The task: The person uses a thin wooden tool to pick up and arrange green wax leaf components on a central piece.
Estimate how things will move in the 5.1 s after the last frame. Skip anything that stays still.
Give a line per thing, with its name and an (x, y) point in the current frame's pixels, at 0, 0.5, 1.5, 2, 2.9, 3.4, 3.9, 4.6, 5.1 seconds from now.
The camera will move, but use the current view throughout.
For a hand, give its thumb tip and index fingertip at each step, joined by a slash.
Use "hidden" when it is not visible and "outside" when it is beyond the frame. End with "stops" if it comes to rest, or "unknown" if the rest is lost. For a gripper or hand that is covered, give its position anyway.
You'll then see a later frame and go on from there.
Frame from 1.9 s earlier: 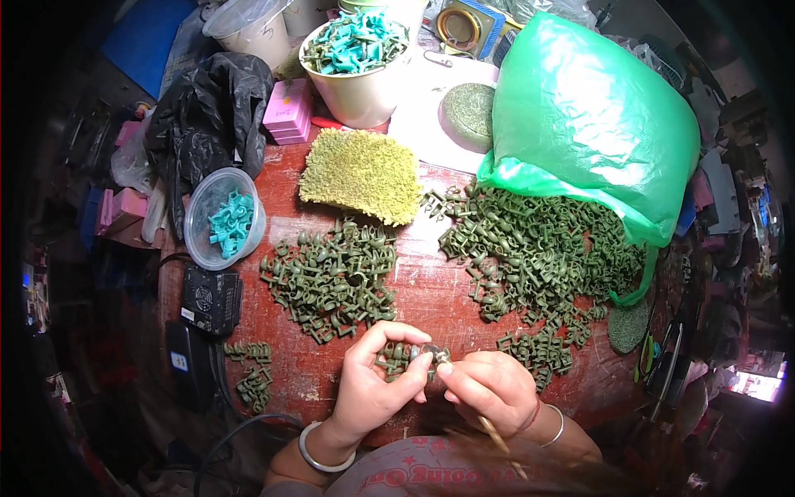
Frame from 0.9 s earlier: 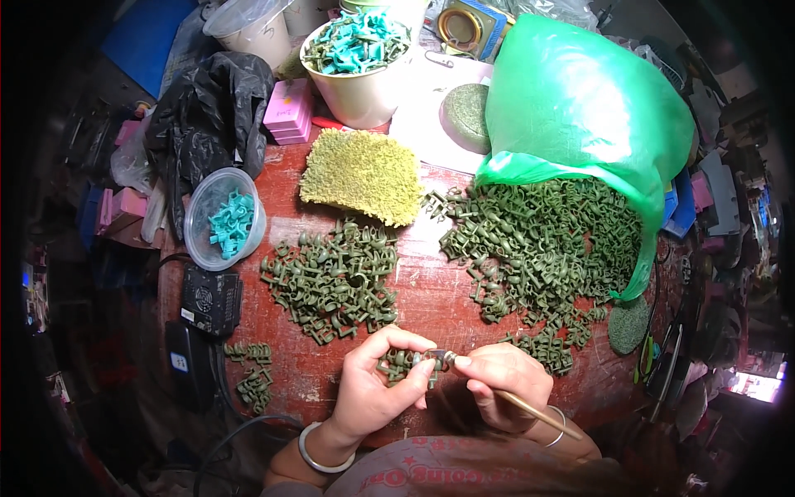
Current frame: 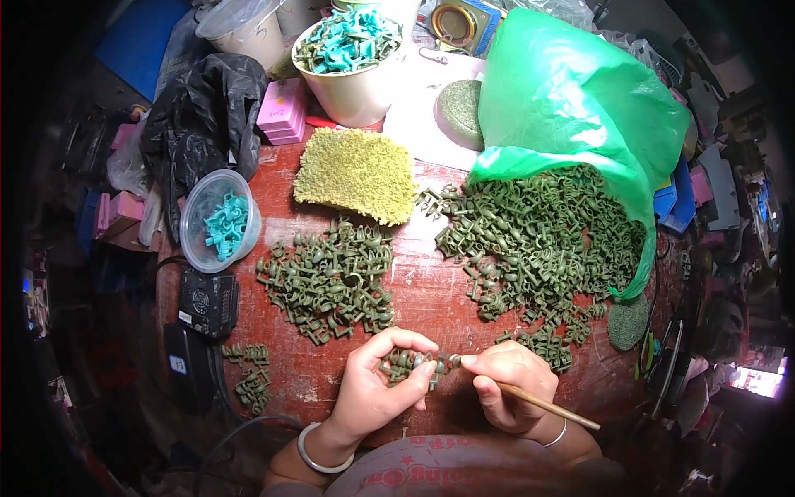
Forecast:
wooden-handled craft knife: (522, 393) (490, 419) (504, 407) (494, 402) (487, 414) (490, 404) (505, 408) (521, 390) (541, 358)
left hand: (430, 366)/(430, 347) (431, 369)/(426, 350) (419, 356)/(427, 335) (420, 357)/(427, 334) (417, 361)/(417, 343) (414, 362)/(420, 344) (417, 363)/(425, 344) stops
right hand: (464, 377)/(468, 360) (445, 398)/(452, 371) (464, 385)/(464, 367) (459, 382)/(460, 362) (448, 391)/(446, 373) (462, 396)/(456, 379) (457, 395)/(461, 370) (464, 383)/(467, 361) (483, 355)/(478, 341)

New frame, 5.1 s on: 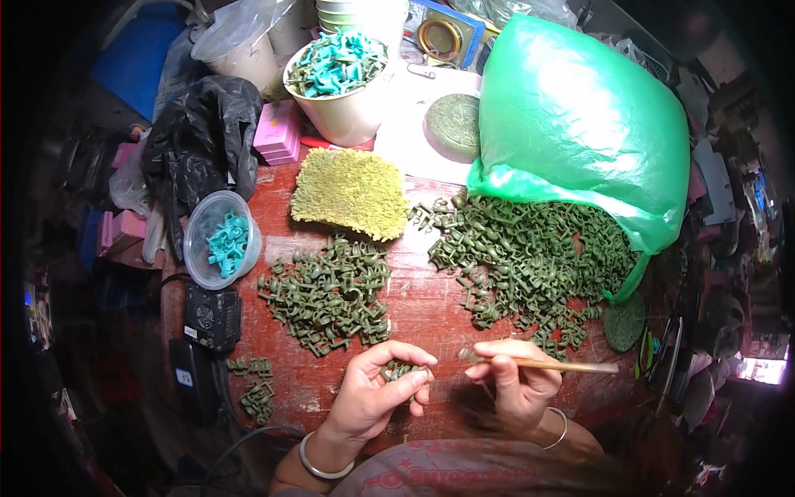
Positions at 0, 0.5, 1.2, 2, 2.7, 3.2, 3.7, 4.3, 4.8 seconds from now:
wooden-handled craft knife: (537, 363) (389, 326) (459, 358) (459, 373) (495, 398) (490, 402) (491, 405) (492, 409) (494, 414)
bunch of green wax pieces: (399, 370) (351, 391) (378, 360) (395, 363) (388, 368) (388, 367) (385, 370) (383, 372) (386, 379)
small green wax piece: hidden hidden (415, 344) (415, 363) (409, 363) (410, 360) (410, 361) stops
left hand: (421, 375)/(429, 354) (357, 367)/(357, 360) (408, 356)/(402, 338) (400, 354)/(410, 336) (407, 363)/(410, 341) (407, 364)/(410, 340) (412, 367)/(411, 342) (408, 368)/(412, 344) (414, 371)/(417, 348)
right hand: (480, 362)/(475, 349) (390, 324)/(380, 304) (424, 362)/(424, 345) (428, 379)/(432, 366) (454, 378)/(449, 364) (454, 377)/(446, 362) unknown

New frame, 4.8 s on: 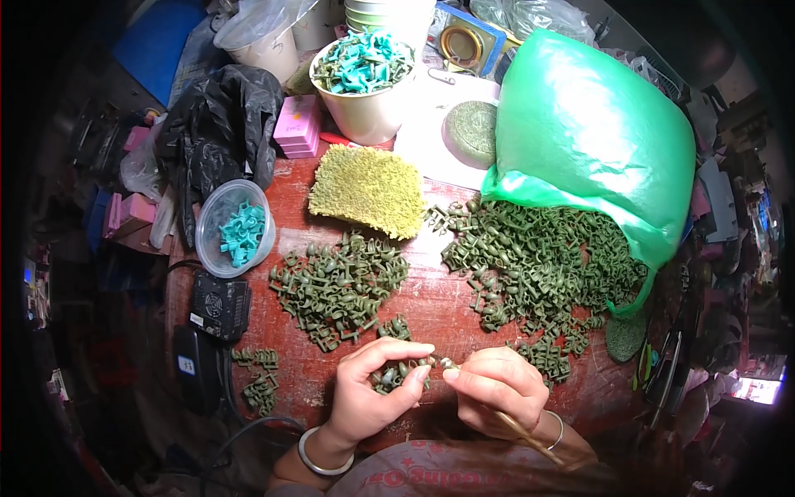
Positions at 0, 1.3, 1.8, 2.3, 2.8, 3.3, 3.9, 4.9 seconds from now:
wooden-handled craft knife: (499, 414) (525, 372) (530, 365) (482, 329) (441, 308) (464, 361) (470, 384) (471, 387)
bunch of green wax pieces: (393, 375) (396, 373) (396, 373) (378, 381) (377, 378) (381, 363) (392, 361) (397, 367)
small green wax piece: hidden hidden hidden hidden (408, 274) (417, 342) (423, 352) (430, 355)
left hand: (421, 369)/(425, 346) (428, 371)/(431, 346) (427, 372)/(431, 349) (374, 364)/(404, 334) (383, 354)/(392, 352) (398, 350)/(399, 331) (421, 366)/(422, 330) (416, 363)/(430, 334)
right hand: (454, 394)/(451, 373) (468, 364)/(470, 350) (473, 362)/(473, 350) (458, 314)/(454, 296) (425, 284)/(422, 271) (426, 358)/(430, 347) (438, 368)/(448, 369) (437, 373)/(450, 374)

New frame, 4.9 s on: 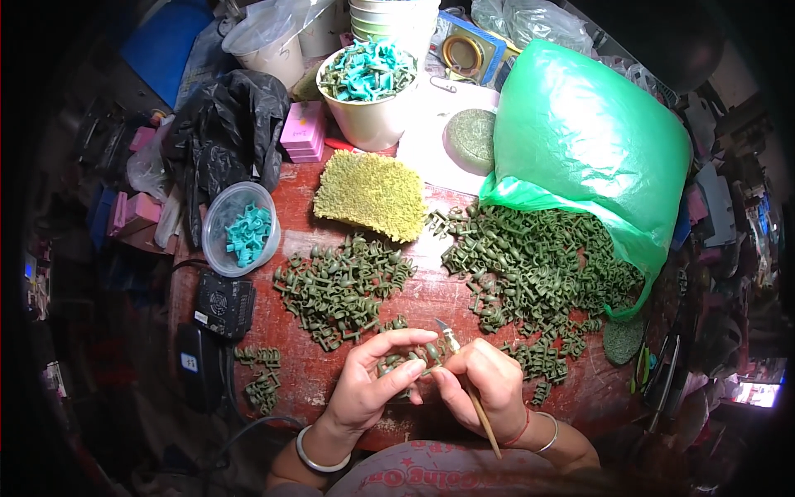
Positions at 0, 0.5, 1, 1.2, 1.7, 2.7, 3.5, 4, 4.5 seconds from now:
wooden-handled craft knife: (470, 386) (473, 387) (471, 386) (473, 386) (489, 383) (516, 394) (527, 383) (538, 365) (531, 365)
left hand: (416, 363)/(430, 335) (406, 354)/(428, 338) (418, 364)/(427, 335) (418, 362)/(428, 334) (411, 359)/(420, 335) (417, 366)/(425, 349) (420, 369)/(428, 357) (418, 368)/(424, 357) (415, 369)/(421, 354)
right hand: (436, 373)/(449, 373) (438, 371)/(451, 372) (439, 370)/(452, 371) (438, 370)/(451, 372) (455, 368)/(456, 364) (444, 386)/(448, 369) (453, 377)/(455, 366) (465, 371)/(466, 361) (463, 372)/(462, 360)

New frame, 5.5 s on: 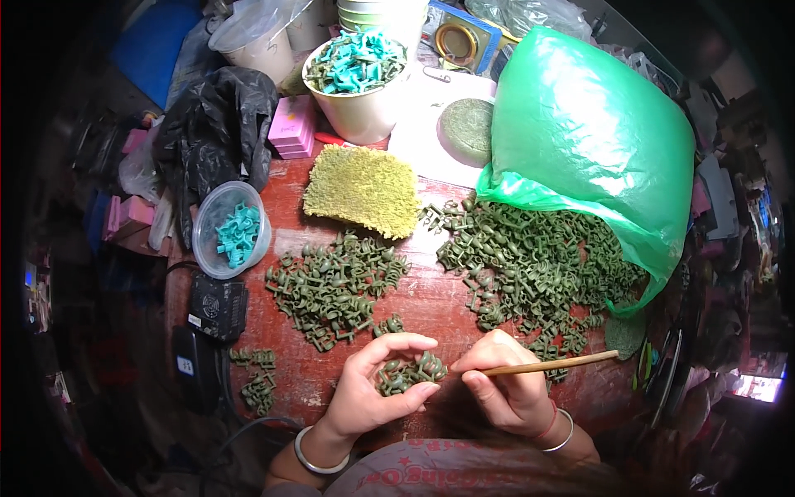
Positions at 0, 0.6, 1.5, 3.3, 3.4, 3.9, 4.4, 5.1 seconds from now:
wooden-handled craft knife: (534, 367) (515, 376) (529, 368) (530, 365) (530, 365) (525, 378) (521, 386) (482, 373)
left hand: (431, 389)/(429, 342) (433, 400)/(437, 357) (431, 398)/(435, 356) (434, 395)/(440, 358) (434, 395)/(440, 358) (425, 386)/(438, 355) (420, 383)/(434, 354) (417, 379)/(414, 331)
right hand: (459, 375)/(460, 367) (447, 384)/(449, 378) (454, 380)/(454, 374) (455, 367)/(455, 361) (455, 368)/(455, 362) (453, 372)/(452, 363) (450, 381)/(447, 370) (444, 367)/(450, 342)

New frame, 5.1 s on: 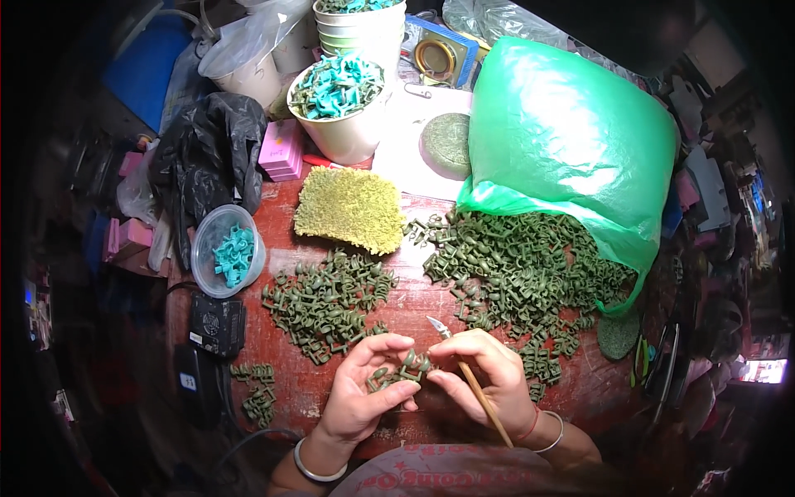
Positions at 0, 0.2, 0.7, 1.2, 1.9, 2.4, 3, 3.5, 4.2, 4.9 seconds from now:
wooden-handled craft knife: (472, 379) (477, 377) (492, 374) (502, 402) (483, 413) (477, 423) (405, 353) (416, 350) (434, 355) (454, 373)
bunch of green wax pieces: (389, 376) (393, 380) (394, 381) (390, 379) (390, 384) (390, 385) hidden hidden (254, 368) (254, 368)
small green wax piece: hidden hidden hidden hidden hidden hidden hidden (380, 334) (400, 347) (400, 362)
left hand: (410, 387)/(406, 341) (418, 390)/(416, 350) (413, 382)/(416, 359) (412, 378)/(416, 352) (407, 375)/(416, 353) (405, 377)/(412, 353) (266, 363)/(261, 350) (301, 366)/(290, 351) (397, 360)/(394, 337) (399, 369)/(400, 345)
right hand: (435, 375)/(439, 351) (441, 369)/(442, 348) (455, 372)/(452, 339) (458, 380)/(453, 366) (448, 383)/(441, 365) (441, 403)/(431, 383) (392, 358)/(395, 340) (402, 353)/(408, 341) (418, 353)/(421, 337) (422, 375)/(426, 362)

